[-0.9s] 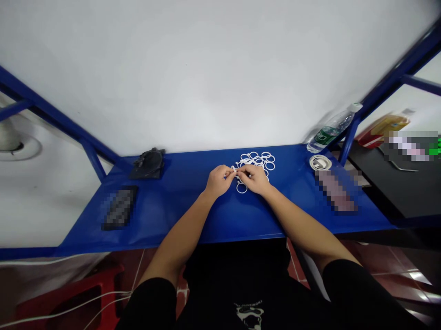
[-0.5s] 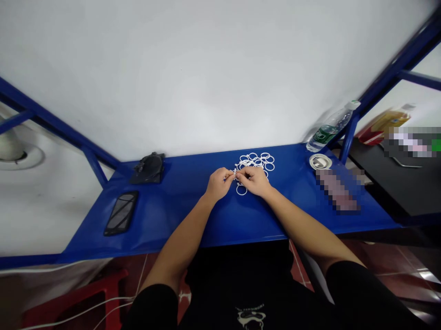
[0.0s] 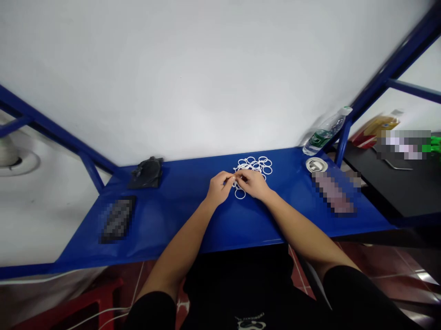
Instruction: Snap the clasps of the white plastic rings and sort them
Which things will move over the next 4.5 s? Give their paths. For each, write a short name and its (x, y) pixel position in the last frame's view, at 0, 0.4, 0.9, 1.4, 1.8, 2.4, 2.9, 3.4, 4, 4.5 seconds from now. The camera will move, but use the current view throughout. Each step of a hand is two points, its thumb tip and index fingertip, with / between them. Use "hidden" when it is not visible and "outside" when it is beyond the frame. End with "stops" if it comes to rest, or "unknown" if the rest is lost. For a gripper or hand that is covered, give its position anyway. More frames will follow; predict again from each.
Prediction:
pile of white plastic rings: (253, 170) (253, 170) (253, 170) (253, 170) (253, 170) (253, 170) (244, 180) (232, 178) (230, 172) (226, 169)
left hand: (233, 177)/(235, 177) (229, 176)/(234, 169) (233, 178)/(232, 175) (233, 176)/(233, 176) (231, 177)/(232, 178) (234, 182)/(227, 165) (245, 201)/(234, 169) (243, 197)/(233, 169) (231, 181)/(224, 166) (240, 191)/(232, 167)
right hand: (237, 177)/(234, 177) (237, 178)/(232, 175) (236, 176)/(232, 175) (236, 176)/(234, 176) (235, 177)/(234, 179) (245, 165)/(246, 163) (242, 171)/(245, 161) (246, 208)/(238, 174) (229, 187)/(230, 167) (234, 171)/(234, 159)

